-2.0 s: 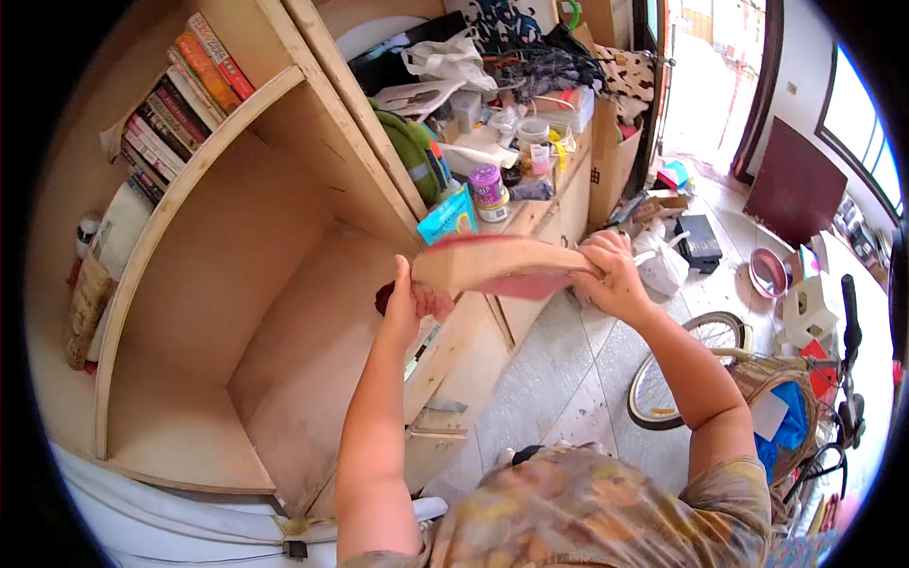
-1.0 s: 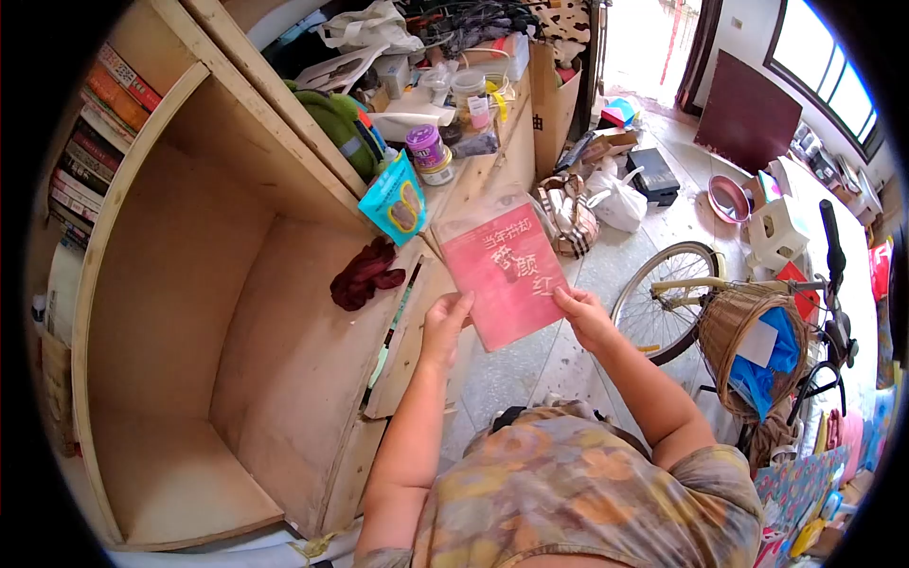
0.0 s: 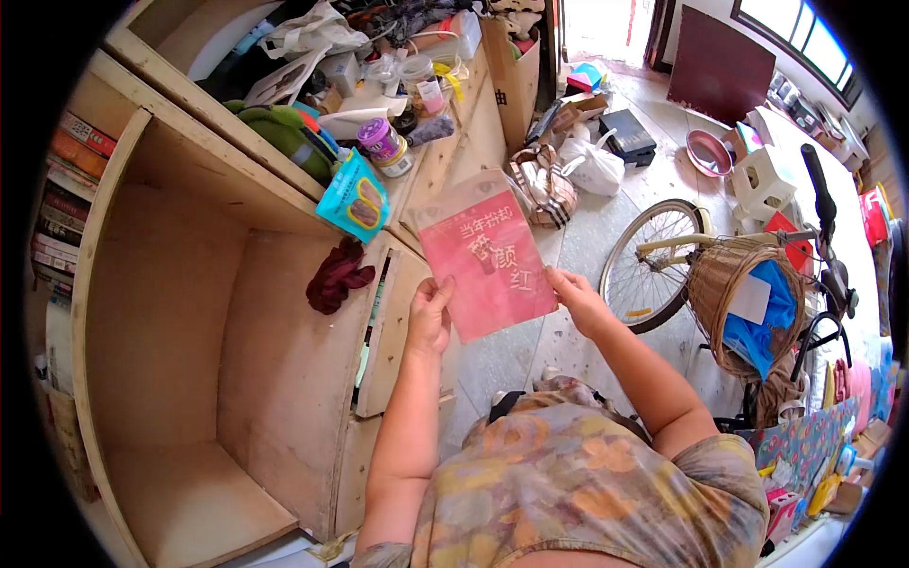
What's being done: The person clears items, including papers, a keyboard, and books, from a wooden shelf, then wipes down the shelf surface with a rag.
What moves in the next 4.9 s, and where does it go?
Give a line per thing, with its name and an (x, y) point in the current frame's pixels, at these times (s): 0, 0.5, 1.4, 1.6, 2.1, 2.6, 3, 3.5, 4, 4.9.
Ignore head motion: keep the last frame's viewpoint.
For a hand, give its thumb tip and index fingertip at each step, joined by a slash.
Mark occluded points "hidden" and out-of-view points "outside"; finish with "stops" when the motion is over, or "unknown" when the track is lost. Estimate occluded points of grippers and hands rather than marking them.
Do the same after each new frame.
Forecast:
red paperback book: (483, 258) (499, 261) (515, 314) (546, 322) (611, 221) (596, 216) stops
left hand: (449, 280)/(445, 284) (459, 280)/(467, 274) (480, 312)/(484, 318) (465, 326)/(471, 334) (422, 385)/(430, 386) (452, 369)/(456, 367) (404, 392)/(392, 379) (290, 481)/(286, 479) (278, 550)/(273, 549) (272, 551)/(274, 546)
right hand: (546, 273)/(530, 280) (561, 265)/(536, 278) (553, 323)/(548, 337) (565, 321)/(565, 334) (614, 236)/(616, 253) (554, 309)/(567, 310) (509, 269)/(516, 273) (102, 305)/(107, 305) unknown

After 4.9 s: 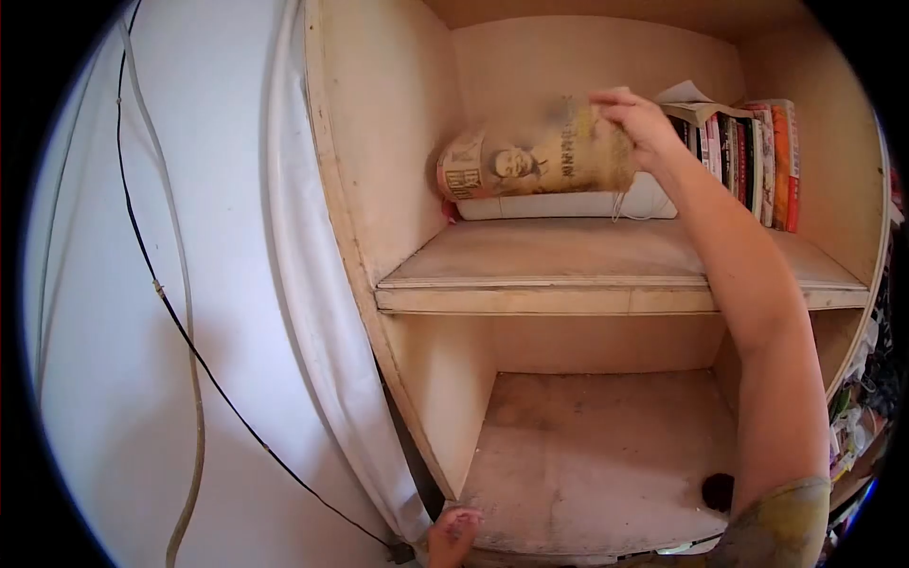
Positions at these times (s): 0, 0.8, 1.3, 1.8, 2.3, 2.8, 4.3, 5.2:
yellowed magazine with portrait cover: (537, 153) (859, 243) (813, 513) hidden hidden outside hidden hidden
left hand: (470, 519)/(472, 516) (603, 521)/(605, 518) (798, 555)/(803, 540) unknown

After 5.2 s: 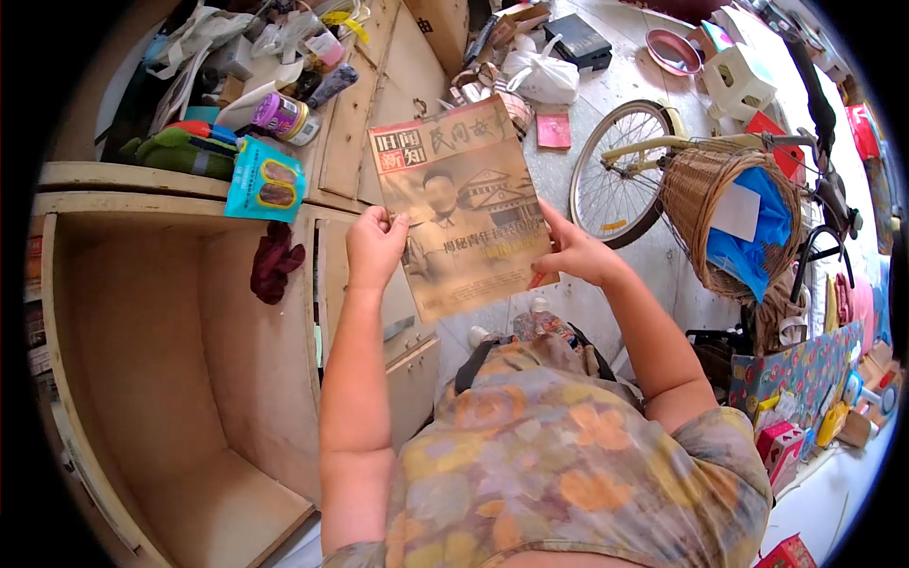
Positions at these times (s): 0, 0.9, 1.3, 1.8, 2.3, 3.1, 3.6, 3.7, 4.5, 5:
yellowed magazine with portrait cover: (463, 209) (494, 202) (506, 194) (545, 182) (564, 215) (540, 120) hidden hidden hidden hidden
left hand: (404, 218)/(399, 226) (434, 223)/(430, 214) (442, 223)/(438, 216) (426, 277)/(429, 276) (414, 372)/(416, 372) (377, 399)/(378, 390) (258, 501)/(246, 498) (253, 522)/(241, 521) (240, 567)/outside outside
right hand: (541, 269)/(525, 202) (561, 258)/(544, 195) (565, 253)/(550, 191) (572, 242)/(569, 188) (565, 223)/(567, 204) (492, 188)/(484, 175) (120, 292)/(132, 293) (66, 378)/(77, 380) unknown

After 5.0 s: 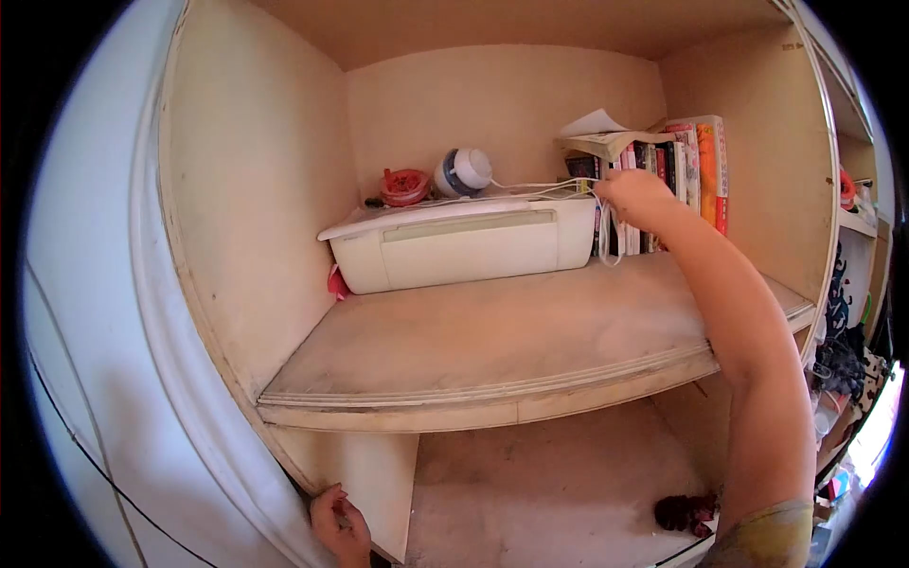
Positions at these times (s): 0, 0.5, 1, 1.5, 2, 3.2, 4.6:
round white camera with cord: (463, 172) (486, 167) (522, 167) (523, 168) (523, 168) (515, 165) (515, 165)
right hand: (618, 204)/(607, 198) (623, 150)/(618, 148) (676, 135)/(667, 143) (683, 158)/(676, 165) (673, 185)/(665, 186) (564, 204)/(548, 131) (490, 196)/(499, 187)

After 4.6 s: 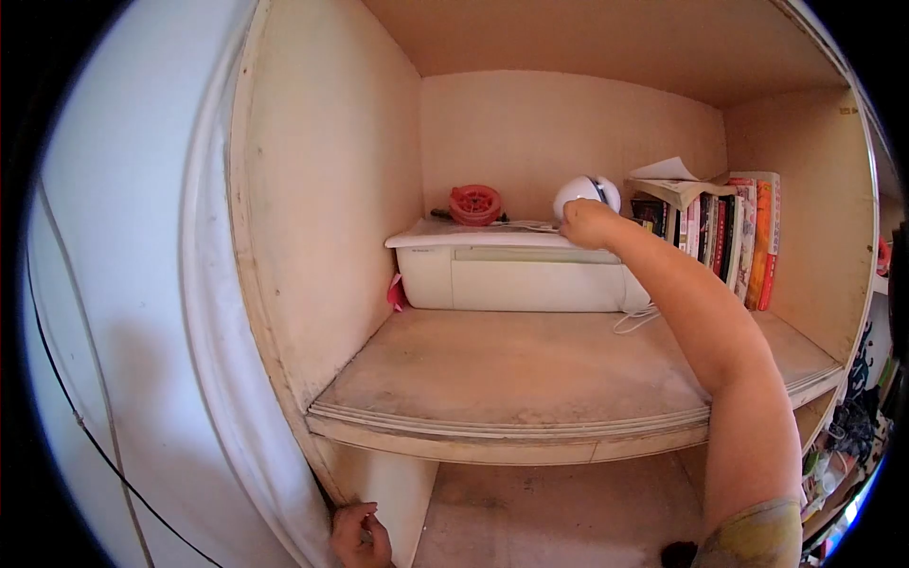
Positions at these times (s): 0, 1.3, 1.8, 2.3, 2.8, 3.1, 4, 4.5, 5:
right hand: (566, 229)/(574, 221) (615, 207)/(615, 196) (655, 287)/(677, 250) (617, 282)/(648, 267) (606, 190)/(608, 190) (578, 146)/(566, 145) (567, 185)/(576, 178) (552, 200)/(551, 196) (430, 304)/(414, 289)

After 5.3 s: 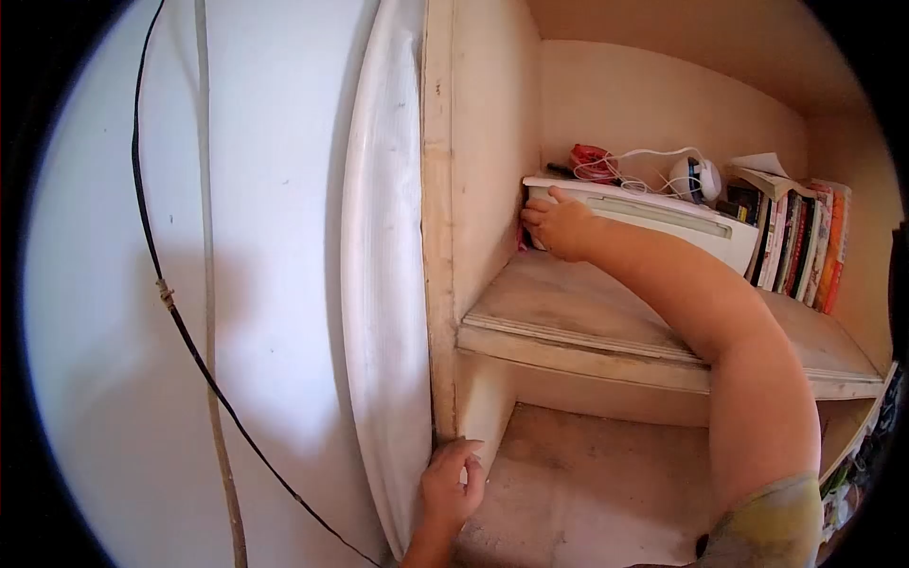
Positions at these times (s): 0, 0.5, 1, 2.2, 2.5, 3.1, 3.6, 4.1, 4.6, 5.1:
pink plastic scrap: (524, 237) (571, 207) (868, 316) hidden hidden hidden hidden hidden hidden hidden
children's book with whale cover: (767, 179) (767, 179) (767, 179) (767, 179) (767, 179) (767, 179) (767, 179) (758, 175) (788, 153) (873, 208)
left hand: (470, 461)/(475, 447) (470, 461)/(478, 447) (488, 473)/(496, 462) outside (720, 540)/(727, 535) (753, 487)/(765, 469) (741, 405)/(766, 363) (736, 398)/(753, 368) (736, 399)/(754, 370) (739, 409)/(772, 369)
right hand: (553, 242)/(536, 230) (611, 209)/(601, 198) (870, 326)/(870, 307) unknown

